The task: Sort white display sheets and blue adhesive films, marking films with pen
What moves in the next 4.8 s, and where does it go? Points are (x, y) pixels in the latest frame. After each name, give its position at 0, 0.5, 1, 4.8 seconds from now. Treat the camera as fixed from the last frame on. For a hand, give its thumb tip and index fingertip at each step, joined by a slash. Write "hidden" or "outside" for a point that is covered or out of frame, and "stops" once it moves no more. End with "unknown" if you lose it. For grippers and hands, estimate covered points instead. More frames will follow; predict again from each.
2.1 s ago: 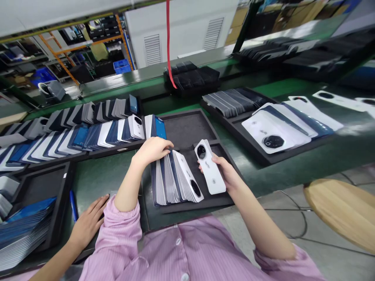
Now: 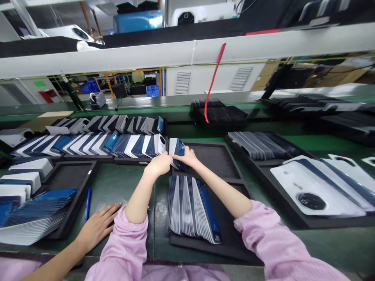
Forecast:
thick stack of white phone back covers with blue film: (179, 154) (186, 155) (194, 157) (201, 172)
blue pen: (88, 204) (88, 204) (88, 204) (262, 249)
left hand: (173, 167)/(176, 161) (175, 171)/(172, 165) (173, 157)/(173, 152) (201, 172)/(204, 165)
right hand: (170, 157)/(181, 149) (184, 158)/(188, 151) (191, 158)/(193, 155) (233, 237)/(238, 243)

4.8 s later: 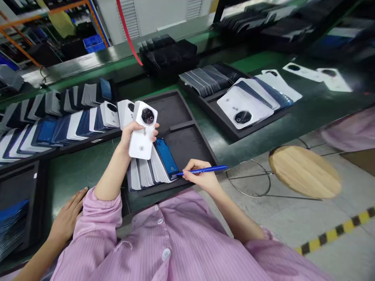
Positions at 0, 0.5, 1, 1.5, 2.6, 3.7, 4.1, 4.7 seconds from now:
small stack of white phone back covers with blue film: (167, 158) (167, 158) (167, 158) (167, 158) (167, 158) (167, 158) (170, 157) (177, 155)
thick stack of white phone back covers with blue film: (143, 130) (131, 153) (118, 177) stops
blue pen: (202, 170) (197, 170) (204, 166) (210, 171) (222, 172) (219, 170) (216, 175) (203, 182)
right hand: (182, 172)/(187, 174) (179, 174)/(182, 176) (183, 169)/(186, 172) (188, 171)/(192, 173) (204, 168)/(203, 171) (200, 172)/(201, 175) (193, 178)/(196, 178) (182, 177)/(183, 181)

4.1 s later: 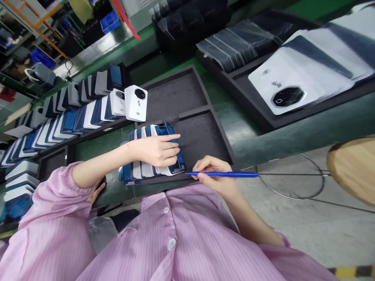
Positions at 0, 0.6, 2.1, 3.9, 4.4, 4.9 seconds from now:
blue pen: (223, 174) (208, 179) (213, 185) hidden hidden (117, 156)
right hand: (193, 174)/(198, 174) (184, 172)/(184, 175) (188, 176)/(189, 179) unknown

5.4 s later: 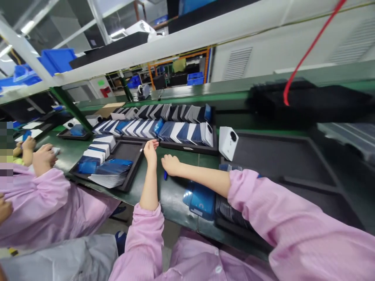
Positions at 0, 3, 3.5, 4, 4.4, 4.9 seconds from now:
thick stack of white phone back covers with blue film: (202, 200) hidden hidden (257, 138) (293, 147) (303, 152)
blue pen: (166, 172) hidden hidden (176, 166) stops

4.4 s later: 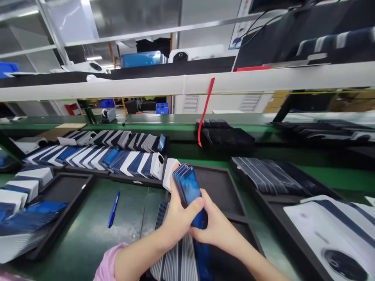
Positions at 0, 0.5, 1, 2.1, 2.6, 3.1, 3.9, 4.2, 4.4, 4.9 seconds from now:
thick stack of white phone back covers with blue film: (191, 195) (194, 201) (208, 226) (218, 246) (210, 231) stops
clear protective film: hidden hidden hidden hidden (228, 212) (286, 225) (268, 192) (264, 191) (265, 194) (266, 194)
left hand: (203, 196)/(178, 168) (216, 219)/(193, 175) (195, 233)/(220, 190) (240, 267)/(232, 235) (192, 192)/(232, 218) (192, 196)/(231, 218) (191, 197)/(229, 216) (191, 198)/(228, 215) (192, 198)/(228, 215) (192, 199)/(230, 221)
right hand: (184, 230)/(184, 191) (184, 227)/(189, 188) (228, 252)/(188, 233) (238, 217)/(226, 214) (244, 214)/(242, 221) (285, 209)/(302, 216) (272, 190)/(291, 186) (271, 191)/(289, 183) (270, 190)/(284, 181) (274, 192)/(287, 185)

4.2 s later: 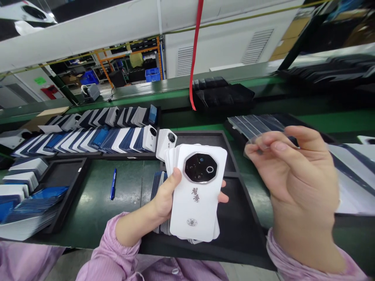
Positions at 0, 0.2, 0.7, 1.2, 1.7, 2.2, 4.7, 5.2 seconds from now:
thick stack of white phone back covers with blue film: (196, 193) (196, 192) (197, 194) (196, 195) (197, 193) (201, 192) (179, 191) (199, 202)
clear protective film: (258, 146) (258, 149) (260, 148) (259, 150) (256, 155) (256, 154) hidden (285, 159)
left hand: (175, 167)/(216, 177) (176, 167)/(216, 176) (176, 168)/(218, 181) (183, 161)/(223, 185) (180, 163)/(222, 181) (187, 167)/(226, 179) (152, 185)/(145, 203) (179, 166)/(225, 189)
right hand: (266, 144)/(289, 132) (265, 144)/(284, 130) (269, 145)/(287, 134) (272, 145)/(285, 135) (265, 148)/(281, 136) (252, 153)/(277, 137) unknown

